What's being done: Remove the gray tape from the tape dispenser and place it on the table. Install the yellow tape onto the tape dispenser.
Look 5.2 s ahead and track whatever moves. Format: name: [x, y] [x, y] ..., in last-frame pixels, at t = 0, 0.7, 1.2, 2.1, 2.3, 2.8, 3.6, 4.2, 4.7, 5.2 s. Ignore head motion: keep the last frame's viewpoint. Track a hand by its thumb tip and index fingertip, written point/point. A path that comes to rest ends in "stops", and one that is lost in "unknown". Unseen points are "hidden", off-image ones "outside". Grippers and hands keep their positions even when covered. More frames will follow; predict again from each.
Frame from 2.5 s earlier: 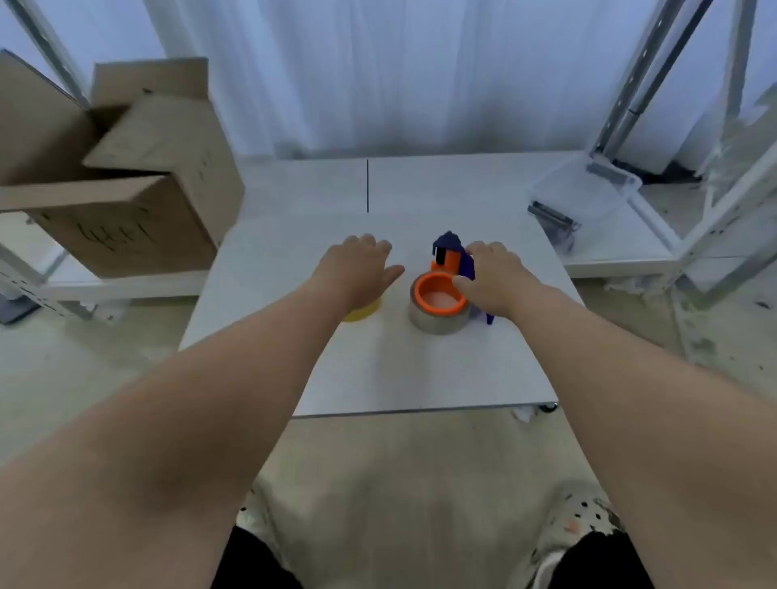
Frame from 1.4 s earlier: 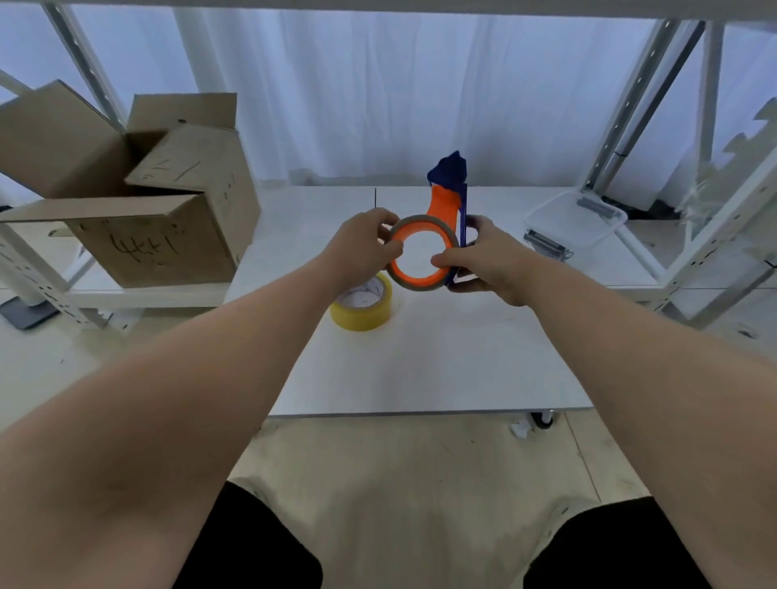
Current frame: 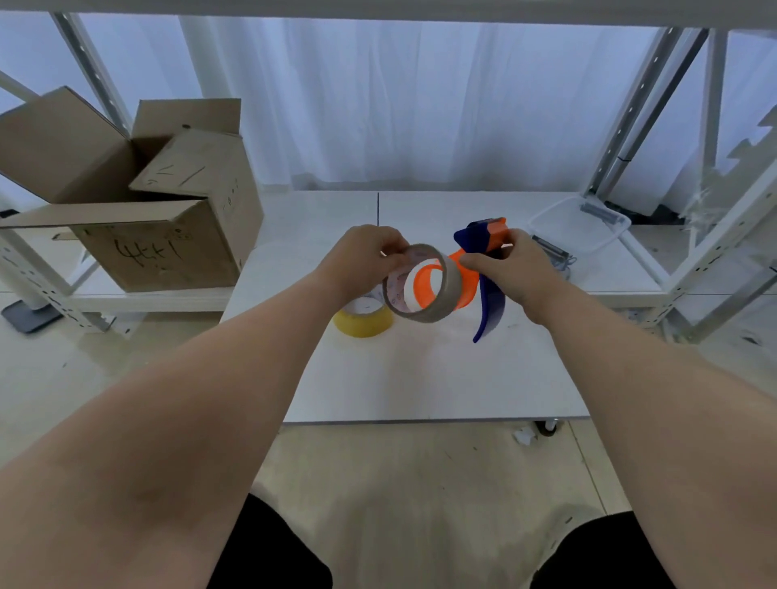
gray tape roll: [422, 283] [438, 311] [449, 288] [434, 302] stops
yellow tape roll: [363, 313] [363, 313] [363, 313] [362, 302] [360, 300] [358, 296] [383, 260] [367, 254] [378, 267] [398, 275]
orange and blue tape dispenser: [471, 267] [515, 265] [512, 255] [437, 302] [430, 296] [438, 293] [449, 239] [428, 235] [425, 241] [444, 247]
left hand: [407, 254]/[406, 252] [409, 300]/[407, 305] [418, 287]/[413, 294] [347, 305]/[333, 286] [351, 295]/[331, 273] [334, 292]/[327, 301] [369, 222]/[357, 222] [356, 218]/[348, 208] [370, 229]/[359, 228] [388, 245]/[369, 240]
right hand: [460, 256]/[482, 236] [508, 245]/[540, 237] [509, 239]/[538, 238] [419, 271]/[435, 274] [412, 261]/[427, 266] [424, 253]/[444, 260] [446, 221]/[477, 205] [420, 236]/[447, 210] [409, 232]/[443, 202] [424, 262]/[449, 231]

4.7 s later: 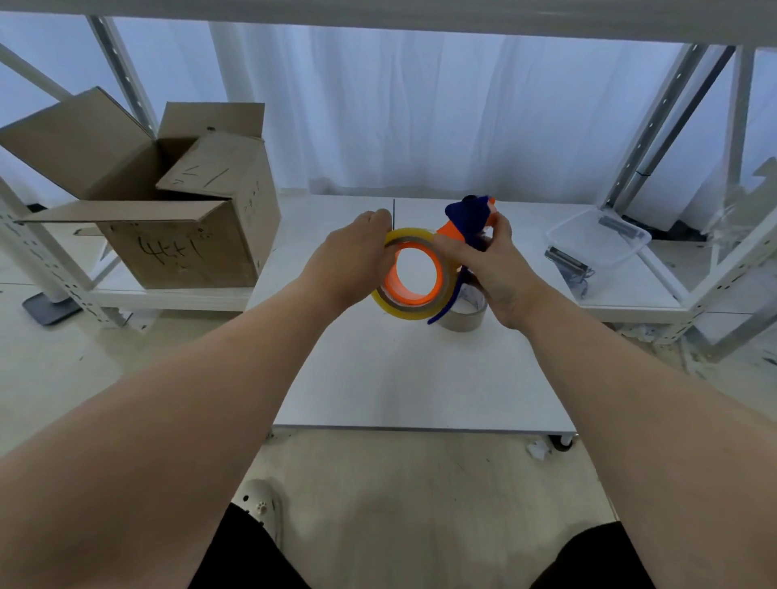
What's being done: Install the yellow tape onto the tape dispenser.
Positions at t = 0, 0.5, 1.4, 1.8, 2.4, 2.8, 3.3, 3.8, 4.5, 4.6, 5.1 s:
yellow tape roll: [415, 273] [428, 282] [418, 268] [390, 288] [410, 272] [435, 232] [427, 247] [411, 272] [419, 285] [418, 285] [426, 253]
orange and blue tape dispenser: [452, 249] [469, 256] [459, 237] [414, 274] [423, 288] [458, 256] [470, 225] [449, 238] [451, 247] [447, 247] [470, 224]
left hand: [398, 235]/[386, 233] [415, 251]/[396, 246] [412, 225]/[412, 236] [417, 236]/[391, 255] [427, 240]/[416, 243] [415, 206]/[431, 209] [381, 224]/[393, 228] [418, 223]/[415, 239] [415, 247]/[407, 250] [416, 244]/[403, 247] [408, 205]/[419, 214]
right hand: [437, 239]/[470, 211] [449, 269]/[473, 240] [448, 259]/[451, 222] [440, 246]/[452, 241] [441, 261]/[435, 241] [470, 219]/[453, 264] [467, 218]/[462, 208] [444, 243]/[444, 223] [446, 254]/[453, 226] [442, 253]/[450, 223] [476, 225]/[458, 218]

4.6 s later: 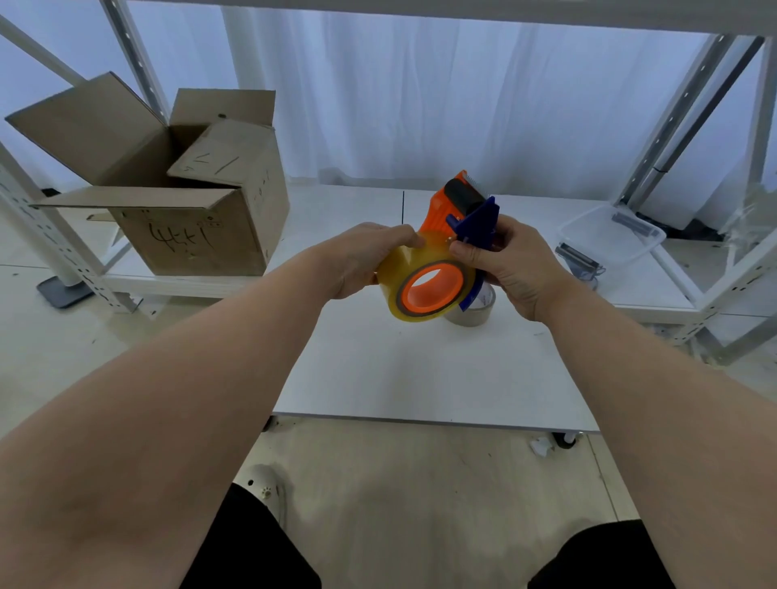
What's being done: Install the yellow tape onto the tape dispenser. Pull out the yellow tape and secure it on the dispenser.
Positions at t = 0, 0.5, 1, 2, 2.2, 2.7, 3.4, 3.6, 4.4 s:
yellow tape roll: [426, 278] [435, 246] [440, 282] [429, 262] [438, 255] [415, 247] [405, 249] stops
orange and blue tape dispenser: [456, 240] [481, 218] [471, 246] [472, 228] [475, 228] [451, 231] [434, 244] [433, 247] [425, 257]
left hand: [425, 237]/[412, 240] [418, 197]/[429, 207] [436, 249]/[433, 252] [427, 223]/[425, 234] [440, 224]/[427, 211] [432, 248]/[394, 215] [421, 272]/[414, 218] stops
right hand: [452, 246]/[460, 216] [487, 219]/[469, 211] [468, 255]/[474, 230] [468, 240]/[477, 215] [471, 235]/[486, 213] [459, 233]/[474, 259] [427, 253]/[427, 243] [435, 251]/[428, 247] [418, 260]/[417, 255]

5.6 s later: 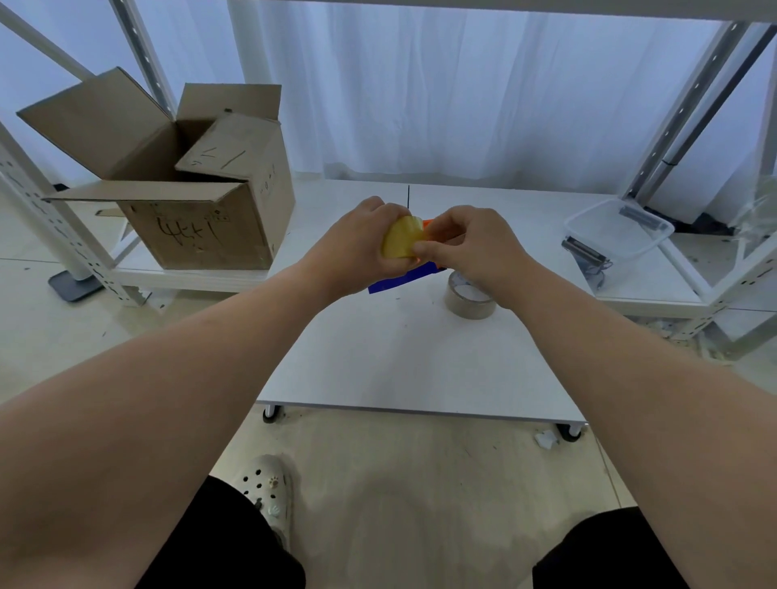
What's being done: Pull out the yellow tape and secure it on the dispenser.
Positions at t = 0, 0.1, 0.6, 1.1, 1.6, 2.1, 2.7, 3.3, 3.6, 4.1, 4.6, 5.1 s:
yellow tape roll: [402, 243] [402, 243] [405, 243] [411, 243] [413, 255] [410, 256] [415, 254] [407, 265] [406, 280] [398, 267] [394, 296] [400, 326]
orange and blue tape dispenser: [419, 265] [420, 263] [421, 265] [427, 260] [430, 277] [430, 280] [430, 282] [439, 274] [440, 286] [441, 273] [436, 292] [429, 302]
left hand: [424, 260]/[412, 213] [423, 260]/[412, 210] [427, 259]/[415, 210] [433, 261]/[422, 199] [434, 265]/[431, 220] [431, 272]/[414, 210] [441, 261]/[425, 219] [436, 267]/[421, 223] [432, 278]/[423, 242] [435, 252]/[411, 220] [426, 279]/[406, 264] [413, 315]/[399, 288]
right hand: [411, 245]/[424, 236] [416, 244]/[425, 243] [430, 234]/[438, 246] [446, 233]/[440, 219] [445, 234]/[428, 239] [431, 237]/[436, 222] [439, 231]/[441, 237] [449, 228]/[446, 235] [442, 235]/[443, 242] [455, 231]/[456, 242] [452, 251]/[451, 258] [423, 277]/[423, 278]

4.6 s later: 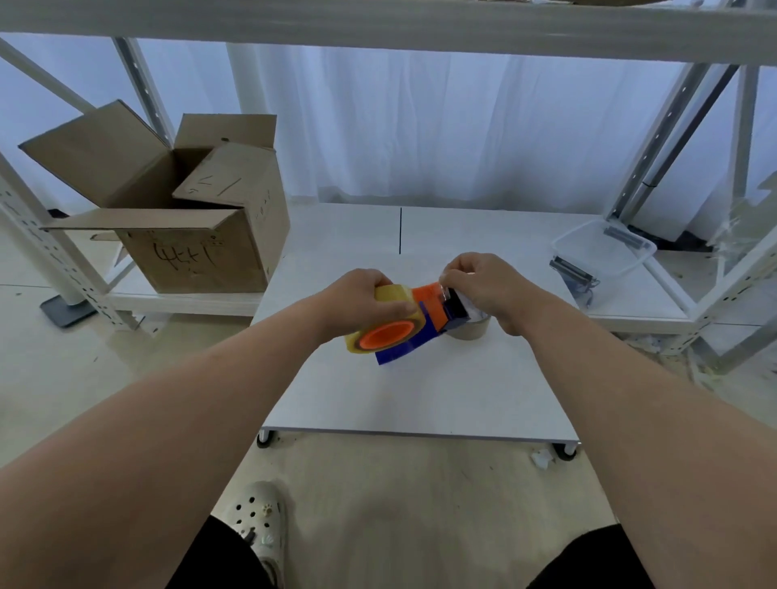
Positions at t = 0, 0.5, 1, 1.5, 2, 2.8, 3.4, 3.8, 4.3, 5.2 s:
yellow tape roll: [386, 321] [393, 350] [389, 355] [388, 359] [383, 359] [383, 351] [384, 331] [391, 312] [391, 328] [406, 331]
orange and blue tape dispenser: [427, 316] [421, 326] [415, 329] [416, 323] [417, 331] [416, 324] [423, 310] [423, 271] [422, 284] [433, 293]
left hand: [418, 304]/[398, 289] [405, 339]/[391, 312] [411, 311]/[409, 286] [406, 320]/[405, 320] [399, 323]/[401, 319] [401, 297]/[398, 297] [406, 280]/[405, 283] [401, 229]/[403, 231] [381, 239]/[385, 240] [423, 257]/[417, 260]
right hand: [442, 276]/[441, 283] [415, 301]/[415, 302] [403, 308]/[403, 305] [402, 314]/[408, 262] [417, 354]/[412, 295] [412, 347]/[411, 291] [413, 324]/[423, 277] [406, 249]/[420, 228] [399, 305]/[403, 257] [436, 287]/[443, 257]

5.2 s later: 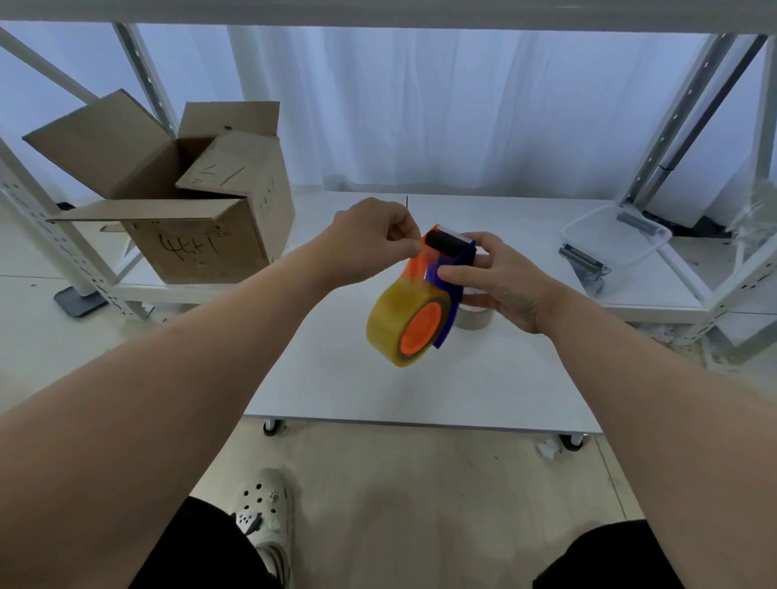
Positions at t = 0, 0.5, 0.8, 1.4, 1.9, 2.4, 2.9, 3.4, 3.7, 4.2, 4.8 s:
yellow tape roll: [408, 321] [396, 335] [394, 340] [394, 333] [396, 252] [406, 301] [417, 336] [410, 352] [405, 356] stops
orange and blue tape dispenser: [436, 282] [420, 289] [417, 294] [422, 292] [446, 220] [436, 255] [443, 299] [417, 309] [415, 311] [418, 310] [427, 310]
left hand: [424, 245]/[418, 247] [400, 245]/[398, 258] [397, 247]/[394, 260] [412, 265]/[414, 268] [375, 152]/[380, 151] [363, 167]/[366, 163] [430, 226]/[430, 226] [422, 236]/[422, 238] [415, 234]/[417, 237] [411, 247]/[419, 239] [445, 327]/[414, 273]
right hand: [439, 276]/[446, 244] [427, 276]/[422, 242] [421, 280]/[416, 248] [430, 296]/[428, 239] [426, 220]/[428, 196] [411, 281]/[421, 224] [440, 313]/[430, 278] [411, 287]/[419, 260] [412, 272]/[422, 268] [421, 262]/[429, 262] [436, 263]/[441, 266]

